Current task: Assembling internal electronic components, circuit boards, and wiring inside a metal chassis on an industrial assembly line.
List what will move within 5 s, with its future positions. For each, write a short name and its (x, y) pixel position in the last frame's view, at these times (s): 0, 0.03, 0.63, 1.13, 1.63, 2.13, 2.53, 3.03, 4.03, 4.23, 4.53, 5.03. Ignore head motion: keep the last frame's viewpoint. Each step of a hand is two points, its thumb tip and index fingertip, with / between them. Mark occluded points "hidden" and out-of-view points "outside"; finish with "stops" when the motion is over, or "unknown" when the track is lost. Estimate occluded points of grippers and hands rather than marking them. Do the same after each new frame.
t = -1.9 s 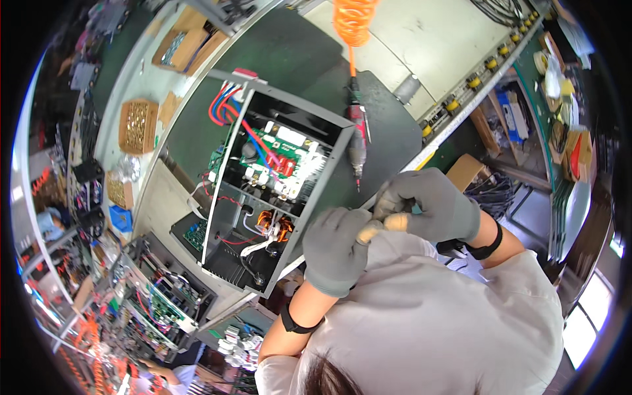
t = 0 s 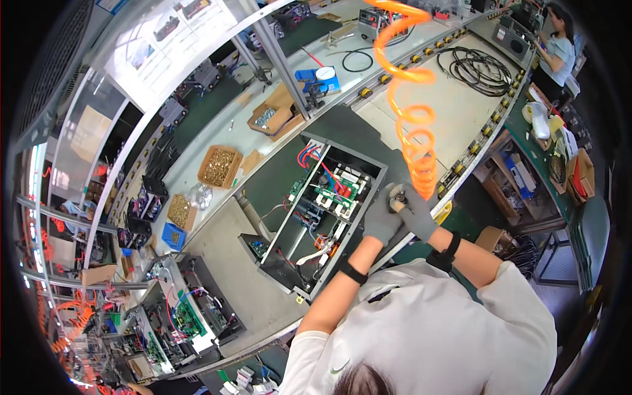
red and grey pneumatic screwdriver: (398, 200) (400, 199) (406, 189) (405, 182) (414, 190) (412, 185) (409, 189) (401, 197) stops
orange coiled air hose: (413, 114) (412, 108) (413, 98) (415, 112) (413, 125) (402, 130) (402, 132) (396, 130) (416, 141) (419, 141) (421, 142) (422, 136)
screwdriver bit with red ring: hidden hidden hidden hidden hidden hidden hidden (425, 188) (414, 189) (412, 190) (413, 190) (410, 186)
left hand: (404, 204)/(390, 183) (406, 202)/(393, 183) (414, 195)/(403, 180) (408, 190)/(402, 177) (420, 189)/(419, 180) (418, 185)/(415, 180) (416, 190)/(411, 184) (402, 200)/(403, 188) (411, 194)/(407, 186) (413, 196)/(407, 185) (416, 198)/(411, 188) (414, 193)/(412, 184)
right hand: (393, 205)/(394, 197) (396, 202)/(397, 194) (408, 187)/(407, 180) (410, 183)/(408, 176) (432, 168)/(428, 161) (443, 164)/(432, 174) (438, 170)/(425, 180) (442, 179)/(421, 180) (424, 187)/(418, 188) (420, 197)/(419, 190) (425, 198)/(425, 190) (420, 195)/(427, 186)

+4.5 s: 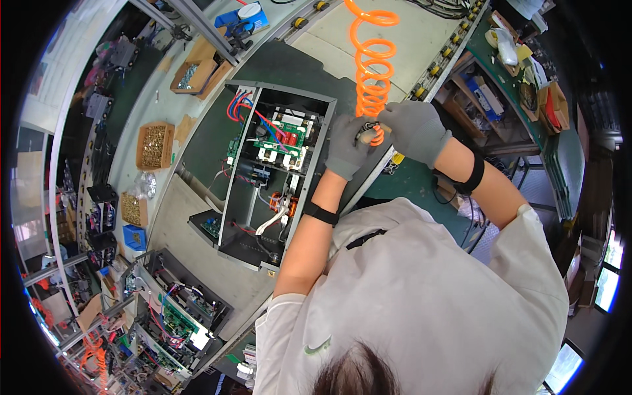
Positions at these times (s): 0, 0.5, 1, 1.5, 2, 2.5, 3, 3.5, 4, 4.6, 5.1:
red and grey pneumatic screwdriver: (364, 131) (361, 129) (359, 129) (365, 134) (368, 133) (369, 136) (378, 136) (380, 129) (376, 136) (371, 134) (369, 136)
orange coiled air hose: (373, 65) (371, 60) (378, 63) (385, 68) (385, 65) (384, 66) (382, 66) (377, 64) (364, 72) (367, 60) (349, 50)
screwdriver bit with red ring: (373, 124) (370, 119) (365, 118) (371, 124) (372, 125) (375, 127) (377, 133) (376, 126) (378, 128) (376, 127) (361, 129)
left hand: (378, 132)/(369, 120) (374, 127)/(370, 117) (370, 127)/(365, 114) (376, 133)/(372, 120) (378, 131)/(373, 119) (385, 134)/(379, 121) (389, 138)/(383, 124) (387, 133)/(380, 119) (392, 132)/(385, 123) (385, 136)/(379, 123) (378, 130)/(370, 126)
right hand: (389, 132)/(388, 122) (382, 129)/(389, 117) (369, 118)/(376, 113) (381, 122)/(380, 117) (387, 120)/(380, 115) (387, 125)/(383, 118) (382, 123)/(379, 116) (384, 121)/(380, 115) (399, 124)/(392, 118) (396, 138)/(395, 125) (414, 156)/(403, 174)

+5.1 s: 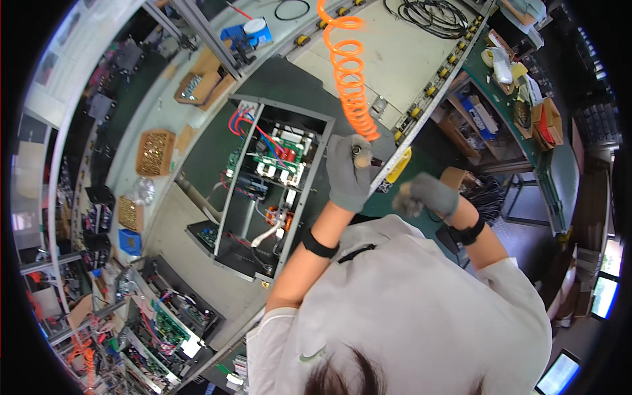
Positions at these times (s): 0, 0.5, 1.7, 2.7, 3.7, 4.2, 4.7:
red and grey pneumatic screwdriver: (363, 157) (392, 148) (423, 127) (359, 139) (354, 101) (359, 100) (391, 74)
orange coiled air hose: (348, 74) (485, 54) (458, 5) outside outside (369, 3) outside
screwdriver bit with red ring: (355, 150) (326, 157) hidden (310, 201) (305, 154) (315, 148) (349, 106)
blue wire: (268, 145) (268, 145) (268, 145) (268, 145) (271, 147) (276, 155) (271, 153)
left hand: (372, 151)/(365, 147) (332, 160)/(339, 135) (338, 219)/(346, 207) (307, 201)/(326, 198) (280, 173)/(277, 177) (286, 178)/(280, 182) (288, 183)/(281, 188)
right hand: (406, 176)/(396, 193) (417, 153)/(383, 141) (395, 132)/(399, 122) (349, 124)/(341, 124) (362, 72)/(350, 76) (361, 75)/(354, 77) (383, 55)/(379, 55)

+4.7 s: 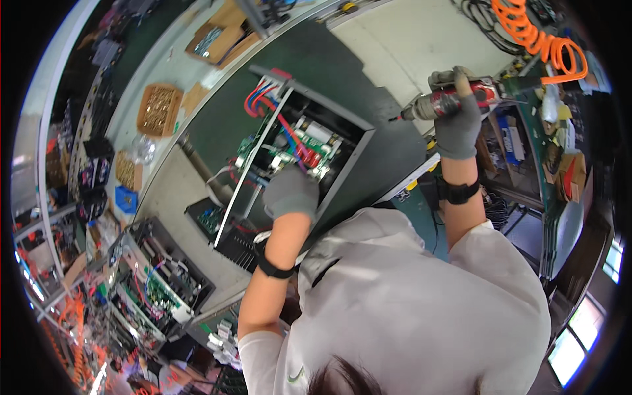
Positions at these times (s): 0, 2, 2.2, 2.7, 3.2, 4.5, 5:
red and grey pneumatic screwdriver: (457, 100) (449, 101) (449, 101) (446, 99) (452, 118) (425, 150) (429, 141)
orange coiled air hose: (538, 41) (546, 48) (543, 46) (522, 10) (534, 1) (495, 20) (535, 32)
screwdriver bit with red ring: (396, 118) hidden hidden hidden (374, 164) (334, 192) (345, 179)
blue wire: (290, 143) (287, 138) (287, 138) (287, 138) (287, 138) (297, 144) (280, 132)
left hand: (303, 180)/(295, 182) (319, 181)/(333, 202) (317, 177)/(331, 202) (320, 182)/(334, 189) (334, 189)/(348, 182) (308, 167)/(304, 170) (279, 146)/(285, 152)
right hand: (457, 75)/(450, 70) (431, 95)/(439, 93) (431, 96)/(439, 94) (431, 94)/(440, 90) (486, 85)/(469, 81) (449, 121)/(437, 116) (445, 116)/(437, 108)

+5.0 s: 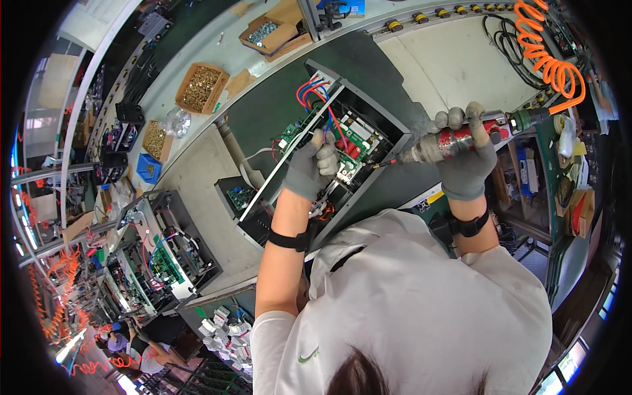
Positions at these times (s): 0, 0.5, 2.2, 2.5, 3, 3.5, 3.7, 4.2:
red and grey pneumatic screwdriver: (461, 139) (446, 130) (357, 128) (359, 124) (354, 123) (444, 125) (454, 129) (439, 127)
orange coiled air hose: (545, 57) (522, 51) outside outside outside (541, 43) (549, 49) (499, 16)
screwdriver bit with red ring: (389, 163) (380, 152) hidden hidden hidden hidden (377, 149) (363, 159)
blue wire: (329, 120) (320, 124) (322, 118) (322, 117) (323, 118) (318, 124) stops
left hand: (325, 134)/(329, 140) (333, 142)/(326, 149) (329, 129)/(310, 133) (333, 126)/(314, 131) (326, 133)/(315, 132) (319, 145)/(315, 139) (334, 169)/(339, 157) (354, 162)/(363, 158)
right hand: (476, 120)/(469, 113) (452, 115)/(450, 104) (327, 149)/(323, 139) (331, 142)/(327, 134) (330, 143)/(323, 132) (415, 126)/(416, 108) (447, 126)/(445, 105) (441, 123)/(434, 103)

